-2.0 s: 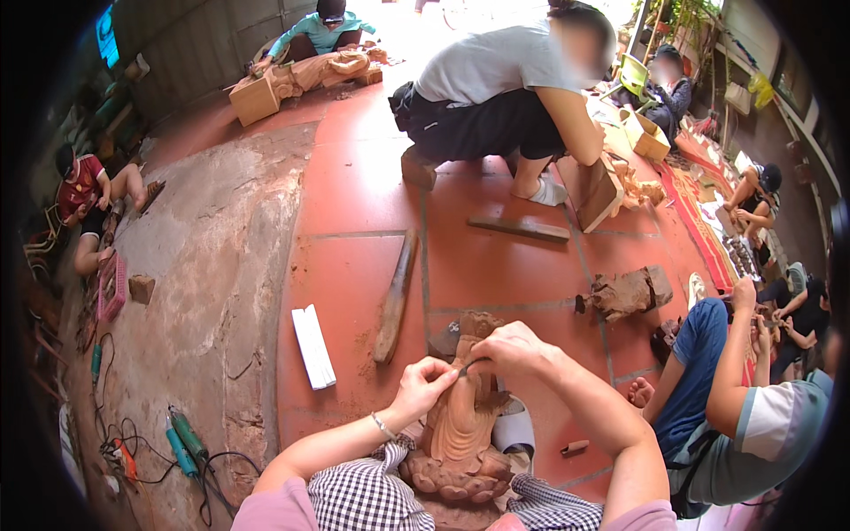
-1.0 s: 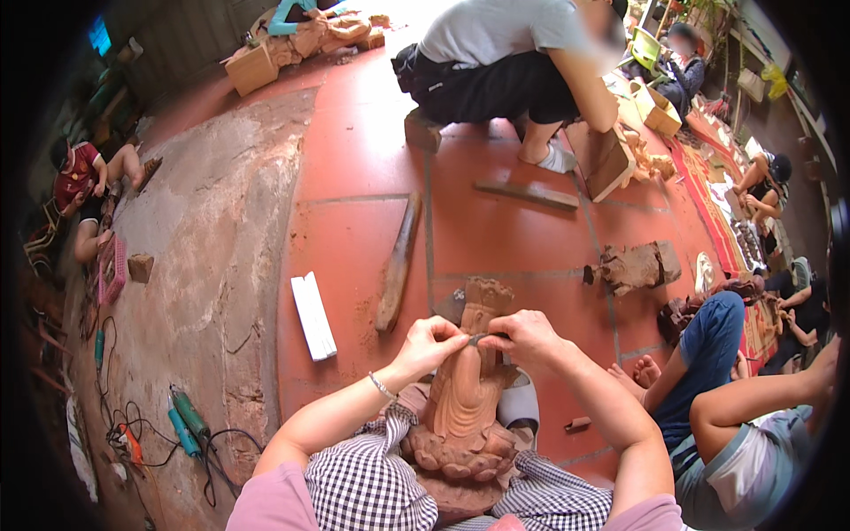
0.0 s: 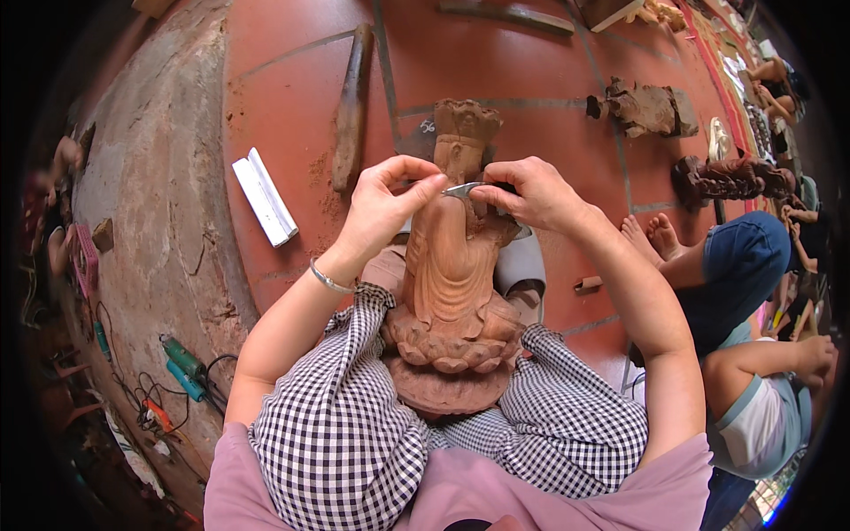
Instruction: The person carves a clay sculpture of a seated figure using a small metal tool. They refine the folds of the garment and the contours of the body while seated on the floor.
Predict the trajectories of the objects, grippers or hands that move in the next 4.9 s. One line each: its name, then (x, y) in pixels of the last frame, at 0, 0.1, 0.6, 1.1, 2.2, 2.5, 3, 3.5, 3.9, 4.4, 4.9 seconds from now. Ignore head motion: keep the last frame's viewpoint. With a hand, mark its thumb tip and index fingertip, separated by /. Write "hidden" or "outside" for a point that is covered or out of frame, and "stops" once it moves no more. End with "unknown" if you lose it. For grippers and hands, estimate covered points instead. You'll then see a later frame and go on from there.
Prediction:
flat pointed metal scraper blade: (475, 186) (477, 187) (476, 182) (469, 163) (461, 175) (455, 175) (462, 155) (468, 175) (470, 171) (463, 152) (468, 150)
left hand: (438, 181)/(436, 176) (443, 193)/(439, 185) (443, 186)/(438, 180) (436, 171)/(434, 172) (441, 196)/(440, 195) (441, 197)/(440, 198) (441, 176)/(442, 175) (446, 188)/(445, 186) (444, 187)/(441, 185) (443, 171)/(442, 173) (441, 171)/(440, 172)
right hand: (471, 196)/(492, 193) (470, 199)/(493, 193) (469, 191)/(493, 185) (464, 174)/(484, 162) (474, 183)/(482, 168) (466, 183)/(476, 166) (468, 166)/(478, 155) (474, 184)/(488, 168) (472, 181)/(483, 167) (468, 167)/(478, 154) (468, 168)/(470, 156)

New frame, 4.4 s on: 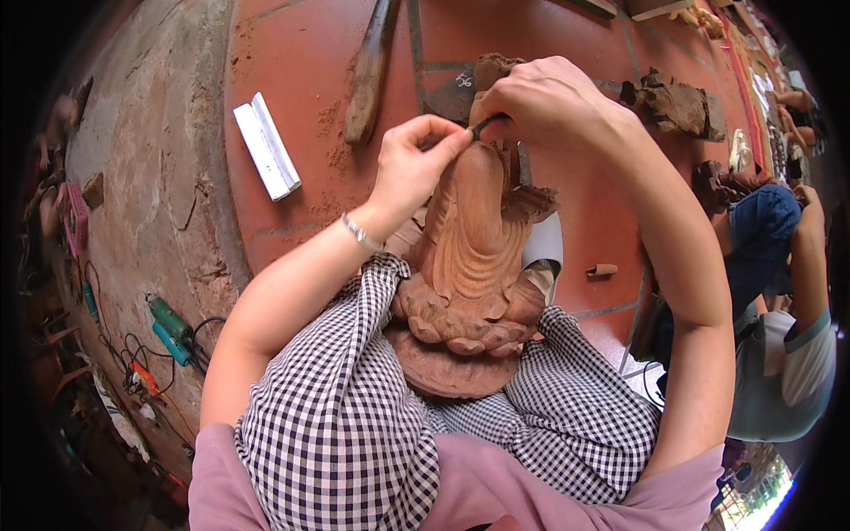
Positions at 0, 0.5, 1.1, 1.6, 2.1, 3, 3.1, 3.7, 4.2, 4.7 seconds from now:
flat pointed metal scraper blade: (491, 119) (496, 118) (503, 138) (523, 143) (500, 167) (498, 151) (494, 143) (496, 151) (494, 139) (527, 111)
left hand: (467, 137)/(464, 139) (464, 136)/(462, 138) (470, 146)/(464, 143) (476, 145)/(463, 117) (478, 159)/(467, 154) (466, 146)/(464, 144) (462, 135)/(459, 133) (466, 144)/(461, 139) (459, 135)/(452, 130) (435, 91)/(440, 85)
right hand: (497, 136)/(508, 124) (497, 137)/(498, 125) (496, 153)/(520, 142) (520, 148)/(526, 164) (497, 177)/(503, 178) (495, 163)/(508, 169) (491, 154)/(507, 159) (498, 161)/(515, 161) (494, 152)/(512, 156) (529, 123)/(525, 106)

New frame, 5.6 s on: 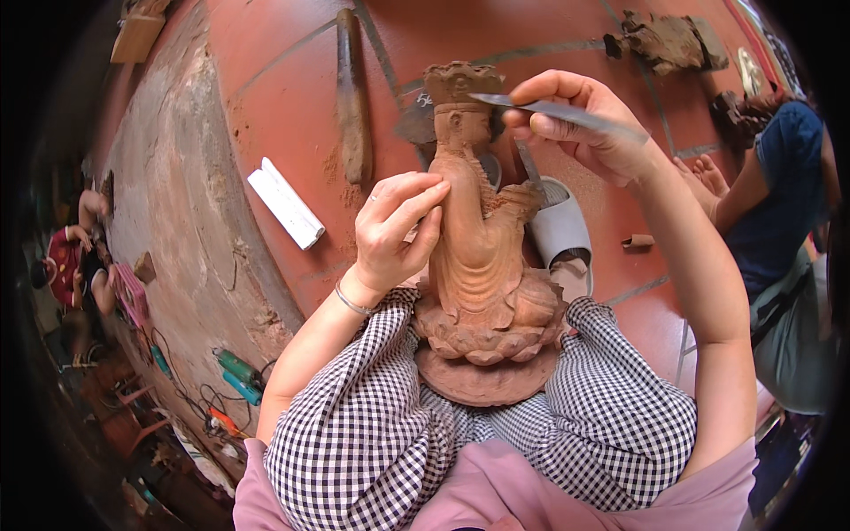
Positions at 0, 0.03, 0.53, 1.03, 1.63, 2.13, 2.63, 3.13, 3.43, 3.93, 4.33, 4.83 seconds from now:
flat pointed metal scraper blade: (558, 114) (564, 105) (510, 150) (449, 109) (481, 78) (493, 103) (495, 103) (490, 92) (486, 94) (479, 89) (489, 95) (494, 95)
left hand: (434, 204)/(440, 185) (430, 206)/(434, 189) (420, 170)/(434, 142) (436, 143)/(436, 129) (470, 150)/(464, 148) (477, 160)/(471, 161) (476, 160)/(471, 162) (468, 146)/(464, 147) (468, 151)/(465, 155) (462, 140)/(459, 144) (462, 144)/(459, 146) (467, 149)/(463, 151)
right hand: (539, 111)/(510, 96) (536, 106)/(514, 96) (493, 175)/(483, 185) (475, 116)/(474, 132) (469, 96)/(464, 93) (482, 114)/(478, 108) (485, 114)/(482, 111) (482, 104)/(478, 103) (475, 106)/(475, 109) (472, 102)/(470, 105) (482, 107)/(477, 108) (484, 107)/(482, 110)

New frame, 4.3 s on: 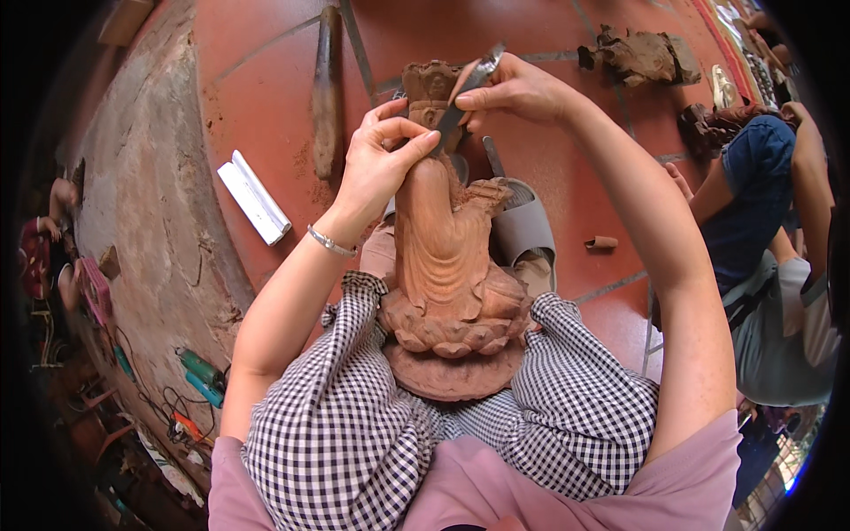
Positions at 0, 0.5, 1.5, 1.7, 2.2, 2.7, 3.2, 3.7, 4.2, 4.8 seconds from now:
flat pointed metal scraper blade: (466, 96) (471, 95) (456, 88) (450, 88) (413, 75) (403, 95) (381, 89) (376, 105) (370, 122) (370, 121)
left hand: (436, 141)/(432, 144) (441, 145)/(436, 148) (433, 137)/(431, 144) (430, 139)/(430, 146) (413, 127)/(418, 132) (415, 144)/(419, 150) (414, 140)/(419, 144) (416, 166)/(418, 167) (412, 152)/(414, 153) (413, 158)/(414, 160)
right hand: (459, 106)/(453, 107) (461, 106)/(457, 109) (441, 101)/(444, 106) (437, 100)/(449, 110) (383, 33)/(376, 50) (373, 36)/(370, 70) (348, 50)/(356, 83) (323, 79)/(343, 112) (314, 86)/(344, 107) (319, 79)/(342, 107)

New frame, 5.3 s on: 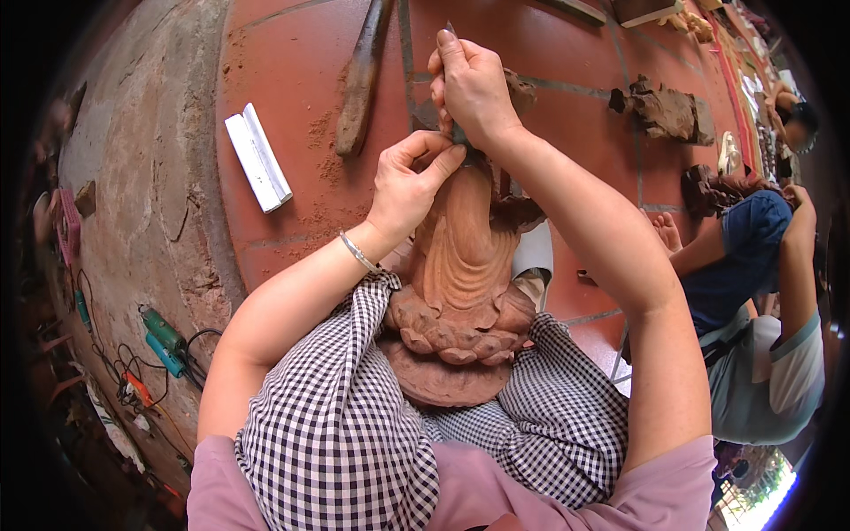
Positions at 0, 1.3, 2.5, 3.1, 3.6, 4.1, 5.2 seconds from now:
flat pointed metal scraper blade: (456, 96) (472, 86) (523, 68) (558, 146) (521, 243) (522, 210) (561, 181)
brown seated figure sculpture on lotus base: (465, 252) (465, 252) (468, 250) (458, 248) (445, 250) (453, 252) (458, 247)
left hand: (459, 150)/(456, 152) (471, 146)/(464, 151) (468, 174)/(447, 142) (435, 142)/(442, 132) (394, 174)/(421, 176) (411, 176)/(431, 162) (371, 154)/(379, 172)
right hand: (437, 29)/(429, 66) (467, 111)/(465, 107) (500, 77)/(499, 85) (532, 156)/(532, 151) (497, 269)/(514, 275) (498, 252)/(501, 245) (534, 193)/(535, 196)

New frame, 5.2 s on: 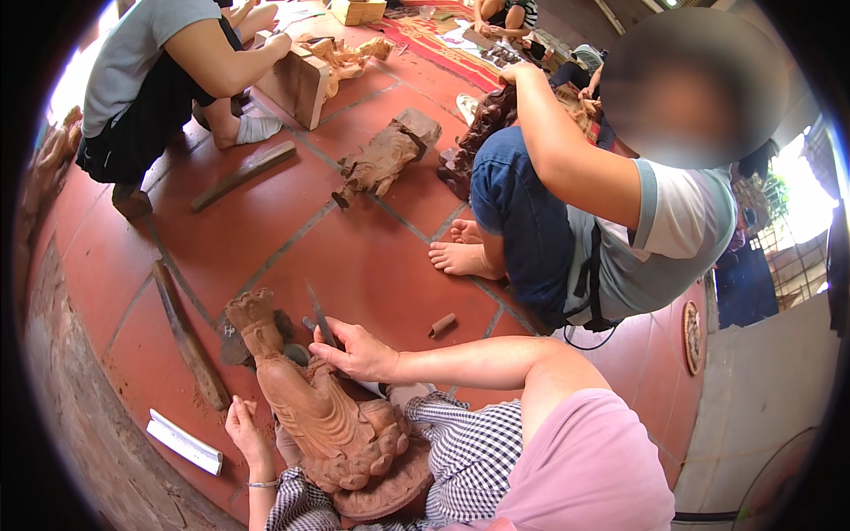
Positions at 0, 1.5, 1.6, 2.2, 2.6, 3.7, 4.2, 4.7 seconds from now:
flat pointed metal scraper blade: (323, 323) (221, 345) (222, 340) (216, 344) (218, 334) (224, 345) (238, 333) (234, 326)
left hand: (233, 399)/(249, 404) (237, 354)/(234, 348) (238, 352)/(236, 344) (236, 353)/(234, 349) (243, 352)/(234, 348) (247, 358)/(232, 343) (263, 360)/(248, 348) (257, 352)/(244, 343)
right hand: (313, 349)/(321, 346) (259, 372)/(251, 363) (264, 366)/(257, 357) (257, 372)/(258, 362) (261, 370)/(256, 356) (257, 376)/(251, 360) (274, 374)/(256, 361) (269, 370)/(259, 351)

